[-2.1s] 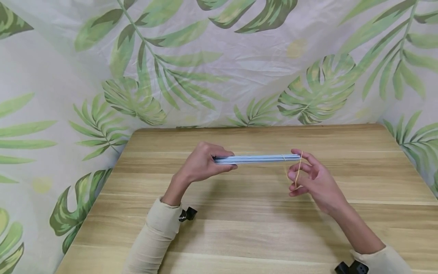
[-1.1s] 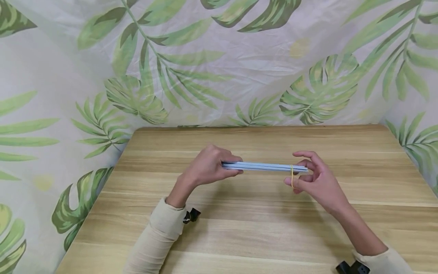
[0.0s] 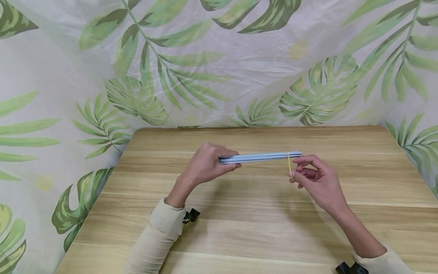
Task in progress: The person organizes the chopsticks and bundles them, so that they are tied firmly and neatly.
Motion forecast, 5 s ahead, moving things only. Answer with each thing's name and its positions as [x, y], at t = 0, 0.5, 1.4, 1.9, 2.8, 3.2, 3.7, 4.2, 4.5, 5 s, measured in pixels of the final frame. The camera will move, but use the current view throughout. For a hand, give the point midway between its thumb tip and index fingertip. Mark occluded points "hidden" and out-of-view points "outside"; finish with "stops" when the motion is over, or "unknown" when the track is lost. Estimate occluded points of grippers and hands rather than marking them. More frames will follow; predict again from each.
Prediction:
bundle of light blue chopsticks: [257, 158] [257, 158] [253, 154] [253, 151] [258, 155] [259, 161] [263, 166] [261, 164] stops
yellow rubber band: [289, 165] [283, 171] [279, 169] [285, 166] [293, 165] [299, 165] [296, 168] [295, 169] [292, 160] [290, 162]
right hand: [282, 168] [270, 181] [264, 175] [274, 170] [281, 161] [286, 159] [281, 166] [285, 168] [288, 162] [282, 162]

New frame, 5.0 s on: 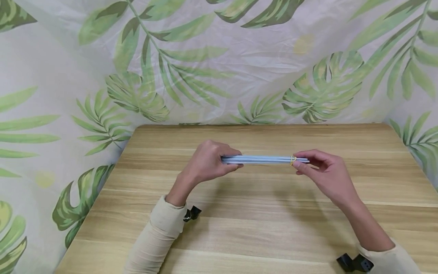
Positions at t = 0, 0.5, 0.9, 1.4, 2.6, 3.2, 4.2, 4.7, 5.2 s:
yellow rubber band: [293, 161] [285, 163] [280, 156] [281, 160] [284, 160] [276, 168] [274, 165] [271, 166] [270, 162]
right hand: [285, 161] [271, 163] [279, 156] [281, 153] [279, 161] [266, 168] [269, 166] [262, 167] [269, 165]

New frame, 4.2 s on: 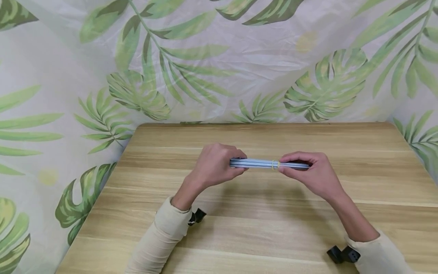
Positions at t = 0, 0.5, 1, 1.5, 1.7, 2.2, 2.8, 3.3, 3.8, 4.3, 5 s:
bundle of light blue chopsticks: [265, 164] [262, 165] [265, 162] [262, 167] [260, 169] [262, 167] [259, 168] [258, 169] [259, 170] [258, 170] [265, 169]
yellow rubber band: [275, 164] [272, 165] [271, 161] [273, 167] [270, 170] [270, 167] [270, 168] [268, 170] [268, 171] [267, 170] [264, 169]
left hand: [237, 165] [238, 166] [238, 164] [241, 167] [244, 170] [242, 168] [242, 169] [243, 170] stops
right hand: [271, 165] [263, 166] [270, 165] [263, 170] [260, 171] [266, 170] [262, 170] [259, 171] [259, 170] [259, 172] [272, 172]

